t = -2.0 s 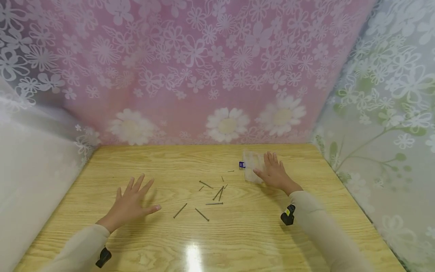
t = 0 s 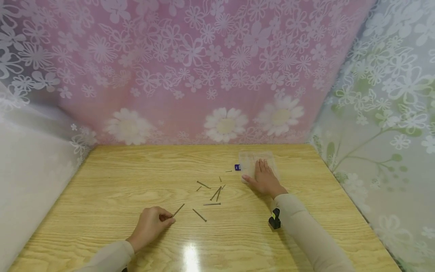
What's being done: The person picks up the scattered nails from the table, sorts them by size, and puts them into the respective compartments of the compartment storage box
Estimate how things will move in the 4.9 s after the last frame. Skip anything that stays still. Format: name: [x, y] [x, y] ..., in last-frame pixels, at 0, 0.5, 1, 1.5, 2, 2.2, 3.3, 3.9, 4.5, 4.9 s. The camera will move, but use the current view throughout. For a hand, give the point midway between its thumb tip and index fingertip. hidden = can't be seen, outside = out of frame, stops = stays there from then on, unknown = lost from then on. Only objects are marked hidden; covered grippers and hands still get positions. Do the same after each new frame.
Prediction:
long metal nail: [178, 211] [178, 211] [177, 209] [190, 190] [212, 171] [220, 166] [247, 163] [251, 165] [255, 170] [255, 170]
left hand: [179, 219] [178, 219] [178, 216] [189, 197] [212, 177] [222, 171] [248, 168] stops

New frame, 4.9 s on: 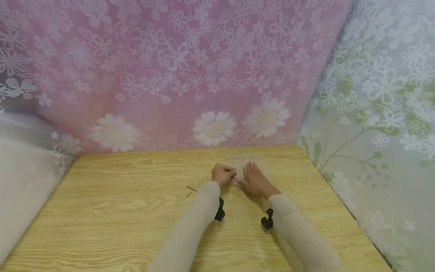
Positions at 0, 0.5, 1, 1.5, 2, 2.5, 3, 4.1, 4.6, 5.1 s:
long metal nail: [190, 221] [190, 221] [190, 221] [190, 221] [190, 221] [191, 221] [191, 221] [215, 176] [225, 166] [233, 164]
left hand: [240, 171] [240, 170] [212, 178] [194, 205] [190, 216] [190, 218] [190, 217] [214, 179] [226, 168] [234, 165]

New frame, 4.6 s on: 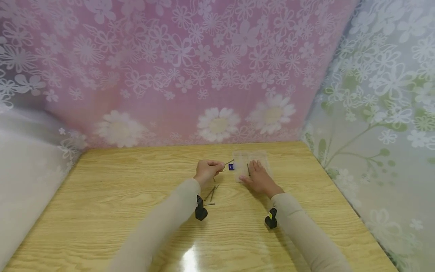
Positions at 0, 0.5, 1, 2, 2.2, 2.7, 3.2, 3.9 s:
long metal nail: [228, 162] [236, 160] [239, 164] [245, 172] stops
left hand: [229, 164] [237, 162] [241, 164] [246, 167] [247, 168] [242, 167] [220, 171] [201, 180]

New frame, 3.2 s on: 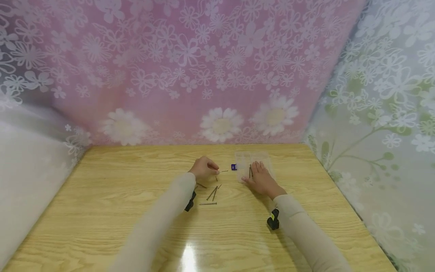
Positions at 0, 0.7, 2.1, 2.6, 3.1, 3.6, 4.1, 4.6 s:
long metal nail: [200, 185] [200, 185] [201, 184] [211, 174] [228, 164] [242, 164] [246, 164] [247, 165]
left hand: [223, 171] [203, 179] [200, 182] [210, 174] [228, 168] [243, 168] [248, 168] [249, 168]

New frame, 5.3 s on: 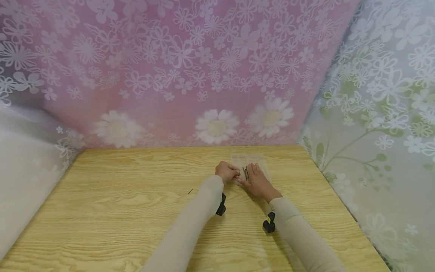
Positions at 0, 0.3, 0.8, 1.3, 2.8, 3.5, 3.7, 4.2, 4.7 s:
long metal nail: [207, 195] [207, 195] [207, 195] [207, 195] [206, 192] [216, 181] [221, 178] [236, 170] [241, 167]
left hand: [244, 171] [243, 171] [228, 167] [211, 182] [206, 194] [215, 184] [220, 181] [237, 173] [241, 171]

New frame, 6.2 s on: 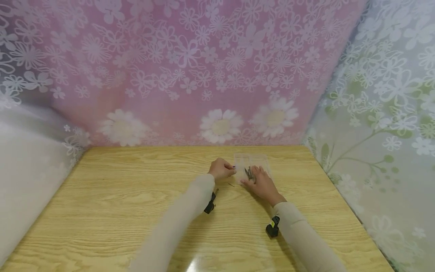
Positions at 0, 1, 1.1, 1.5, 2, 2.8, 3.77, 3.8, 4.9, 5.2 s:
long metal nail: [207, 206] [207, 206] [207, 206] [207, 205] [207, 205] [212, 204] [228, 173] [229, 173] [242, 166] [246, 168]
left hand: [240, 171] [212, 197] [209, 201] [206, 206] [207, 206] [211, 204] [227, 175] [228, 174] [244, 165] [248, 167]

